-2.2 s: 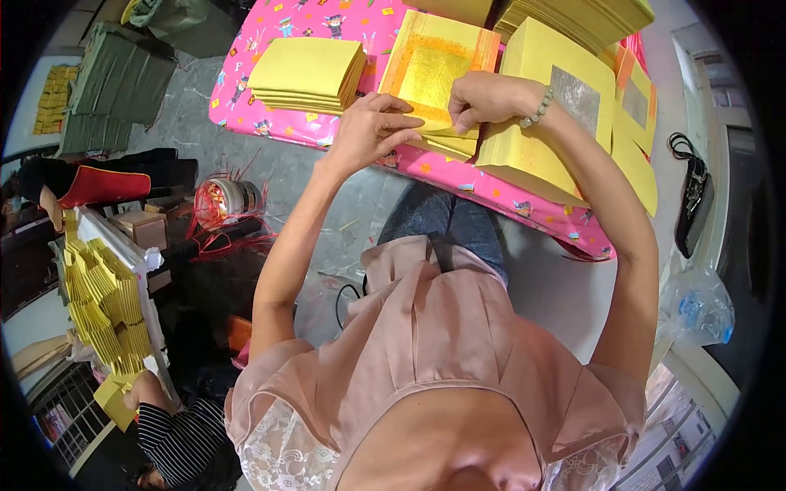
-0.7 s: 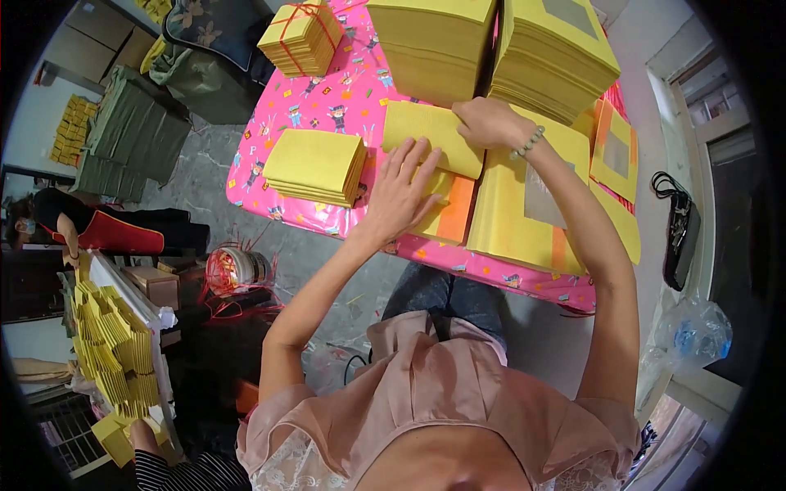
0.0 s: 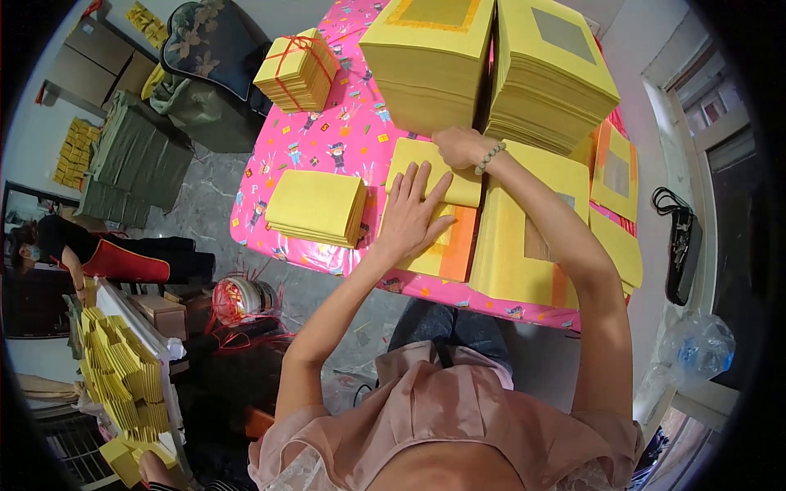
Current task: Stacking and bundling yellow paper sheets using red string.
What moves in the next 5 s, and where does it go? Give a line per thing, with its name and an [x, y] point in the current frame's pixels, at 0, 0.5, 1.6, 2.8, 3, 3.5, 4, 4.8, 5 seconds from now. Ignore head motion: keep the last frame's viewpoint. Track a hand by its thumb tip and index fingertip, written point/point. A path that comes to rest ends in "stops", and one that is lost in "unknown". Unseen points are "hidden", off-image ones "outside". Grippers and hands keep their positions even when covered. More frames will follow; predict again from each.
yellow gold-foil paper sheets: [436, 172] [436, 172] [438, 172] [434, 175] [435, 174] [431, 170] [333, 198] [310, 211] [311, 212]
left hand: [453, 218]/[448, 174] [452, 215]/[449, 174] [450, 215]/[443, 185] [444, 213]/[425, 167] [434, 210]/[420, 171] [424, 168]/[407, 166] [323, 186]/[304, 181] [297, 206]/[271, 204] [297, 206]/[268, 203]
right hand: [448, 150]/[445, 150] [444, 150]/[441, 144] [453, 217]/[455, 201] [457, 207]/[462, 190] [452, 198]/[455, 178] [450, 188]/[452, 185] [451, 199]/[463, 181] [460, 204]/[469, 192] [460, 204]/[469, 193]

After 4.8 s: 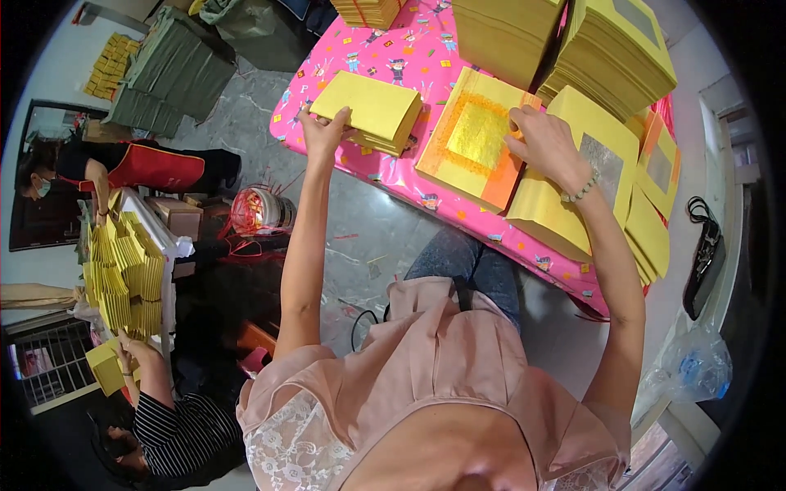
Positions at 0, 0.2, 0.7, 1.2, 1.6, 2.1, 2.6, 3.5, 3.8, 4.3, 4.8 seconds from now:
yellow gold-foil paper sheets: [478, 136] [478, 136] [478, 136] [478, 136] [478, 134] [479, 133] [483, 134] [485, 116] [494, 100] [492, 107] [491, 108]
left hand: [347, 109]/[319, 105] [347, 109]/[317, 103] [348, 117]/[310, 104] [382, 120]/[366, 94] [384, 122]/[365, 94] [376, 108]/[356, 82] [452, 189]/[462, 159] [472, 153]/[485, 117] [494, 154]/[502, 114] [501, 153]/[505, 111] [500, 153]/[504, 112]
right hand: [514, 137]/[524, 128] [514, 137]/[524, 130] [507, 146]/[514, 138] [493, 212]/[500, 191] [500, 203]/[503, 191] [495, 192]/[500, 185] [494, 189]/[500, 184] [513, 122]/[518, 120] [517, 91]/[523, 89] [508, 92]/[508, 86] [505, 95]/[500, 87]

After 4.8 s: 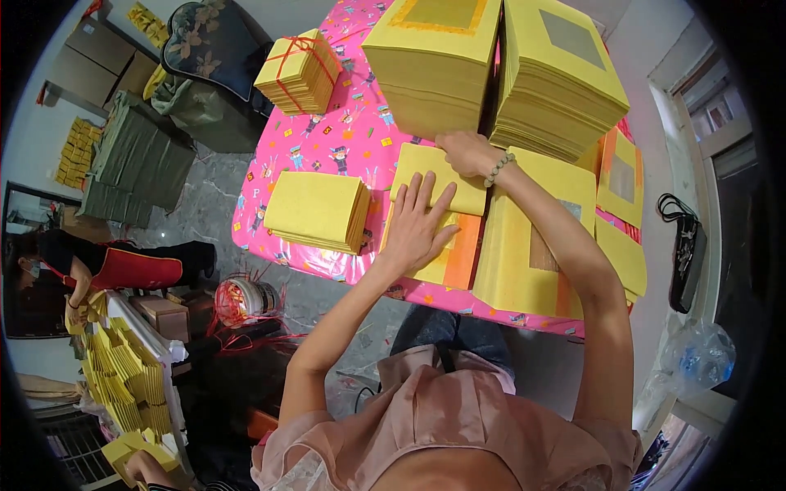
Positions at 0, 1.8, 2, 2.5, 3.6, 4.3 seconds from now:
left hand: [456, 227]/[452, 185] [454, 229]/[445, 196] [454, 228]/[446, 190] [440, 238]/[434, 195] [415, 212]/[410, 182] [429, 178]/[421, 177]
right hand: [452, 159]/[446, 150] [465, 225]/[445, 217] [469, 219]/[440, 210] [445, 214]/[467, 213] [454, 217]/[456, 185] [456, 198]/[454, 190]

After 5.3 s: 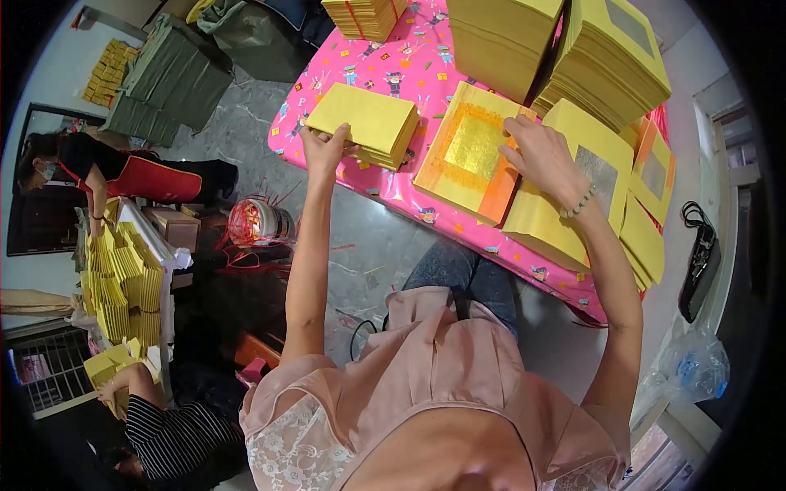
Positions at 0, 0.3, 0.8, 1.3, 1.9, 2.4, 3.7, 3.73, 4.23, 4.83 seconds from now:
yellow gold-foil paper sheets: [474, 147] [474, 147] [474, 147] [475, 148] [475, 147] [479, 146] [483, 134] [484, 131] [487, 118] [485, 124]
left hand: [346, 124]/[323, 118] [348, 125]/[304, 117] [359, 131]/[353, 104] [383, 140]/[366, 112] [380, 125]/[362, 101] [457, 201]/[461, 183] [473, 164]/[486, 135] [475, 163]/[487, 133] [495, 167]/[502, 124] unknown
right hand: [508, 149]/[516, 136] [506, 154]/[513, 141] [487, 220]/[501, 198] [499, 221]/[501, 205] [497, 206]/[500, 198] [495, 205]/[500, 198] [502, 154]/[509, 149] [506, 146]/[513, 141] [520, 110]/[517, 107] [501, 108]/[497, 104]

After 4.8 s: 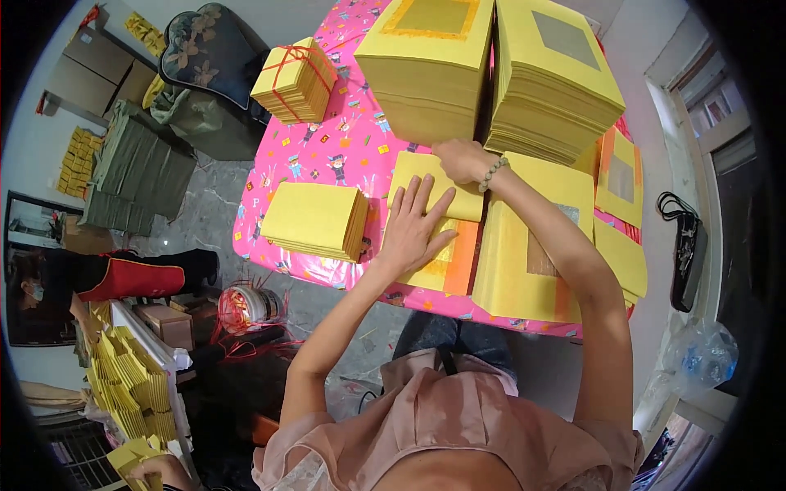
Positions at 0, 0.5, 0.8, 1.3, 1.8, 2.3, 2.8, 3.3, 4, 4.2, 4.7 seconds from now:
yellow gold-foil paper sheets: [437, 187] [437, 188] [434, 186] [437, 187] [436, 184] [438, 186] [438, 183] [434, 180] [374, 180] [330, 189] [312, 207]
right hand: [450, 164]/[446, 160] [451, 164]/[444, 160] [456, 214]/[457, 206] [465, 225]/[443, 217] [468, 223]/[438, 218] [458, 221]/[471, 213] [456, 227]/[464, 206] [452, 211]/[455, 200] [418, 186]/[426, 156] [382, 168]/[388, 147] [343, 183]/[347, 171]

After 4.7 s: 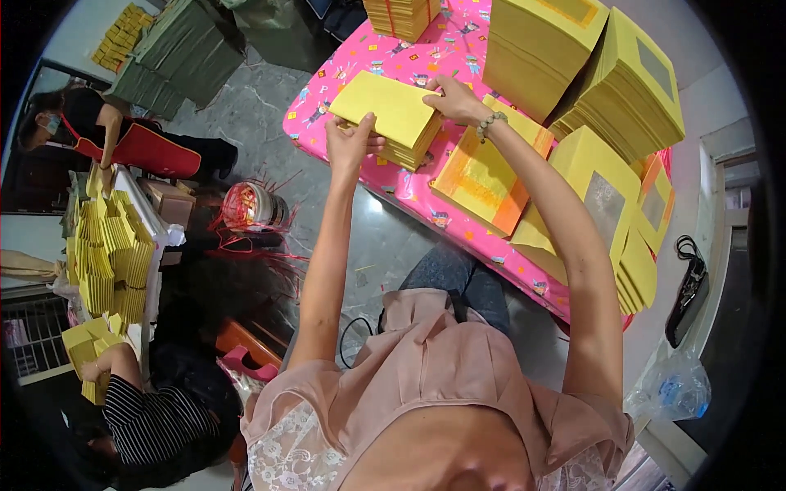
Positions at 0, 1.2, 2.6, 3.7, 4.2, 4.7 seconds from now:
stack of folded yellow paper: [386, 125] [384, 124] [674, 198] [627, 256] stops
yellow gold-foil paper sheets: [386, 108] [385, 113] [665, 166] [632, 245] stops
left hand: [372, 113]/[357, 117] [376, 123]/[376, 132] [686, 141]/[675, 140] [648, 242]/[636, 240] [646, 244]/[633, 238] [651, 249]/[635, 238]
right hand: [424, 98]/[429, 91] [411, 120]/[407, 97] [647, 293]/[654, 264] [607, 296]/[614, 291] [604, 303]/[623, 312] [599, 295]/[621, 315]

